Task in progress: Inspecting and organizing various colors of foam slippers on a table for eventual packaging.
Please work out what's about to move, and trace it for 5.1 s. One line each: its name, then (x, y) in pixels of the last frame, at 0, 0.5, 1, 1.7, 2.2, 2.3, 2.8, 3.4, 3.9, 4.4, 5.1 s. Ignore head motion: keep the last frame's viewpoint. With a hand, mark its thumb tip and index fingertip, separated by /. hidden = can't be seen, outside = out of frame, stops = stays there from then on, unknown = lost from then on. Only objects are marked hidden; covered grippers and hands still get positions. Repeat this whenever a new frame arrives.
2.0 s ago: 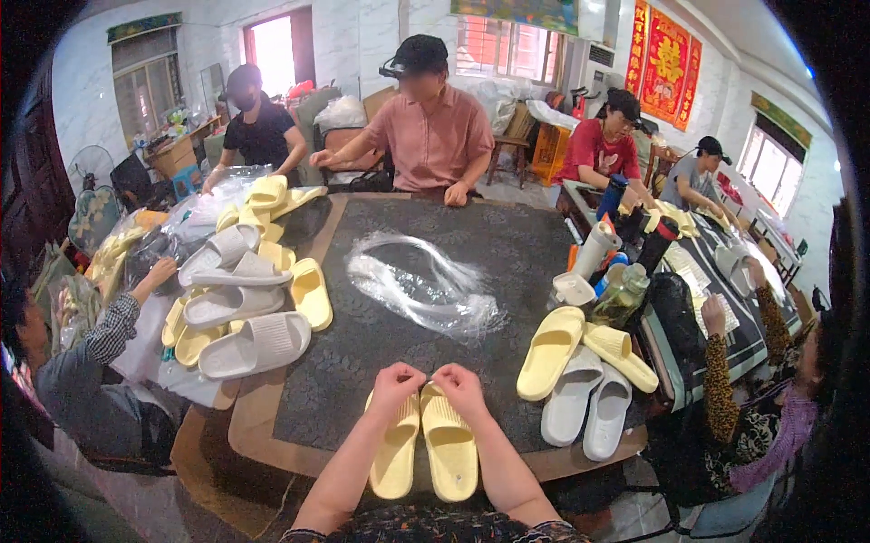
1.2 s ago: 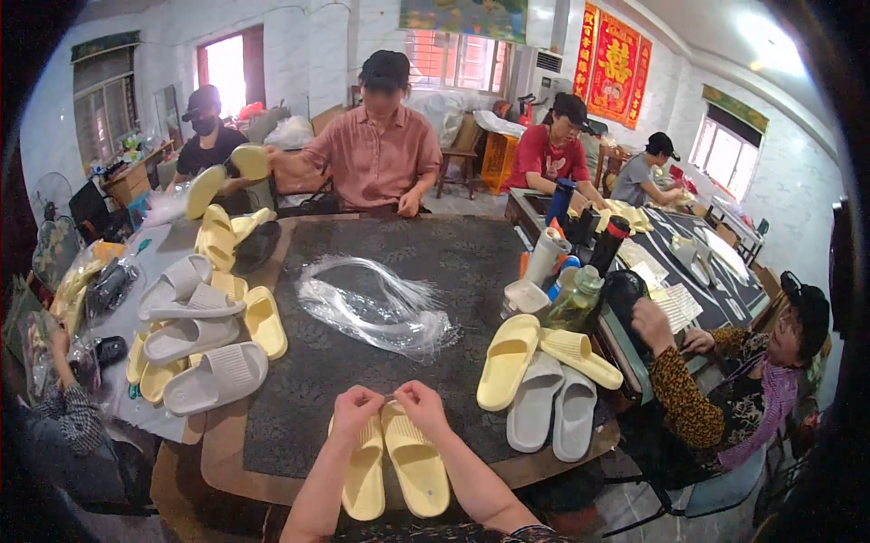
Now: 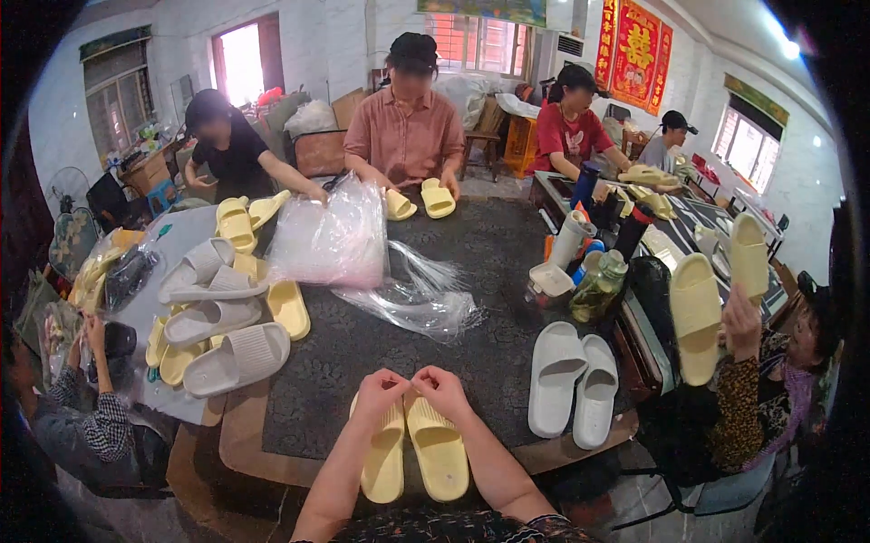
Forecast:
pair of yellow foam slippers: (411, 445) (413, 442) (415, 443) (414, 429) (410, 430) (406, 431) (415, 430) (590, 358) (570, 353) stops
pair of light gray foam slippers: (227, 341) (227, 341) (227, 341) (227, 341) (228, 335) (227, 334) (278, 358) (396, 420) (404, 414) (414, 417) (414, 418)
left hand: (406, 382)/(403, 382) (405, 377)/(402, 379) (400, 367)/(399, 370) (313, 365)/(313, 345) (227, 330)/(218, 316) (225, 330)/(222, 322) (253, 358)/(249, 356) (382, 419)/(380, 416) (367, 402)/(353, 373) (368, 424)/(366, 402) (403, 431)/(412, 425)
right hand: (416, 378)/(419, 378) (423, 375)/(426, 375) (430, 369)/(435, 365) (404, 427)/(423, 426) (399, 428)/(415, 430) (397, 428)/(414, 430) (416, 432)/(432, 433) (595, 348)/(605, 353) (483, 413)/(500, 375) (448, 402)/(434, 378) (444, 405)/(439, 378)

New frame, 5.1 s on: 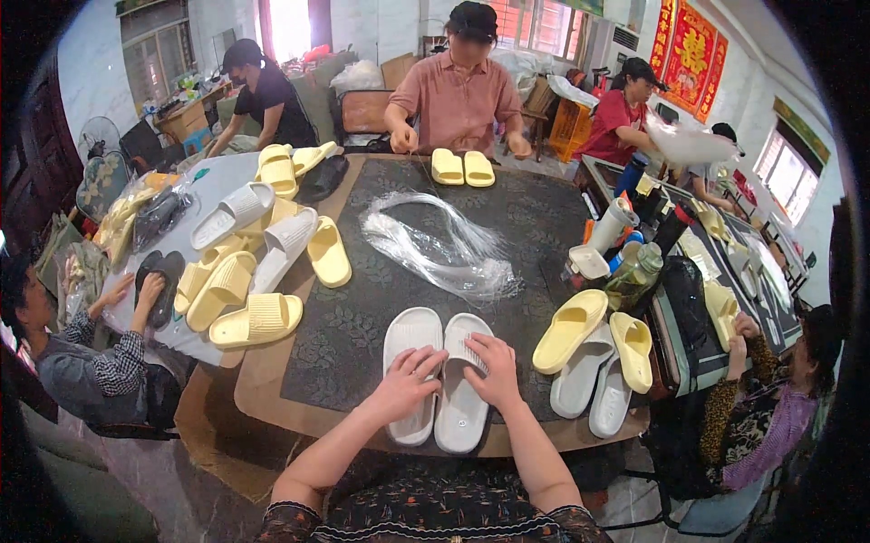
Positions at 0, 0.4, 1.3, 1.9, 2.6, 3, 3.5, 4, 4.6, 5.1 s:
left hand: (426, 393)/(436, 387) (434, 347)/(434, 342) (434, 345)/(433, 340) (437, 347)/(435, 342) (432, 345)/(431, 344) (433, 344)/(431, 340) (440, 343)/(438, 337) stops
right hand: (470, 371)/(470, 343) (450, 356)/(453, 338) (448, 344)/(451, 340) (453, 345)/(455, 344) (446, 347)/(450, 343) (452, 339)/(454, 337) (457, 339)/(460, 338) stops

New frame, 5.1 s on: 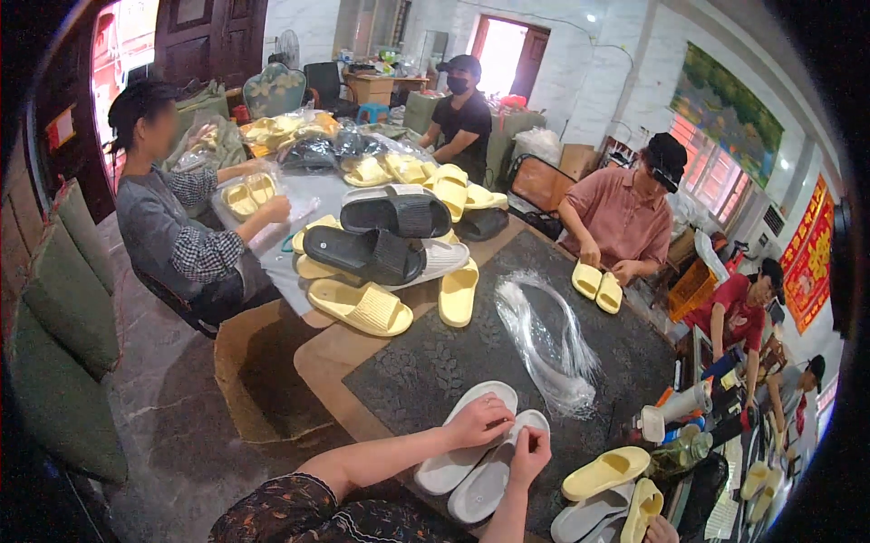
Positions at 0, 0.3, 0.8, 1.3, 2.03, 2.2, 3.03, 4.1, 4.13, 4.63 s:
pair of light gray foam slippers: (484, 453) (484, 449) (484, 450) (487, 450) (480, 450) (483, 450) (485, 451) (486, 451) (484, 451) (524, 476)
pair of black foam slippers: (379, 236) (379, 236) (379, 236) (379, 236) (379, 236) (379, 236) (445, 261) (497, 395) (496, 392) (475, 360)
left hand: (509, 424)/(508, 419) (507, 424)/(506, 421) (504, 424)/(503, 420) (502, 416)/(500, 415) (484, 405)/(487, 402) (434, 332)/(433, 320) (431, 292)/(428, 262) (456, 425)/(463, 368) (458, 425)/(465, 370) (453, 414)/(449, 362)
right hand: (521, 431)/(523, 432) (517, 430)/(519, 431) (519, 429)/(521, 430) (517, 448)/(522, 447) (481, 444)/(490, 460) (483, 444)/(492, 461) (479, 446)/(488, 462) (478, 445)/(490, 454) (475, 444)/(487, 454) (516, 475)/(519, 488)

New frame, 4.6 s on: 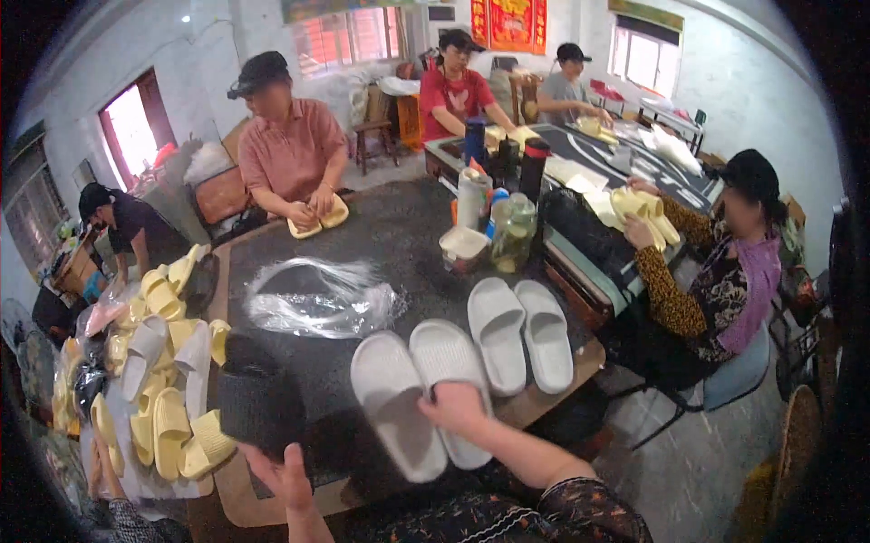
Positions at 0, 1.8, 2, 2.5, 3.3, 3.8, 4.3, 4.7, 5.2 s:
pair of light gray foam slippers: (424, 398) (514, 320) stops
pair of black foam slippers: (261, 396) (385, 437) (388, 439) (385, 441) (385, 439) (390, 444) stops
left hand: (298, 443)/(257, 414) (344, 398)/(337, 388) (345, 397)/(342, 397) (352, 393)/(346, 393) (347, 383)/(339, 382) (365, 381)/(363, 381) (359, 379)/(358, 377) stops
right hand: (419, 403)/(439, 404) (409, 403)/(386, 383) (412, 403)/(389, 383) (411, 411)/(391, 388) (405, 411)/(390, 387) (364, 378)/(363, 370) (371, 376)/(374, 375) stops

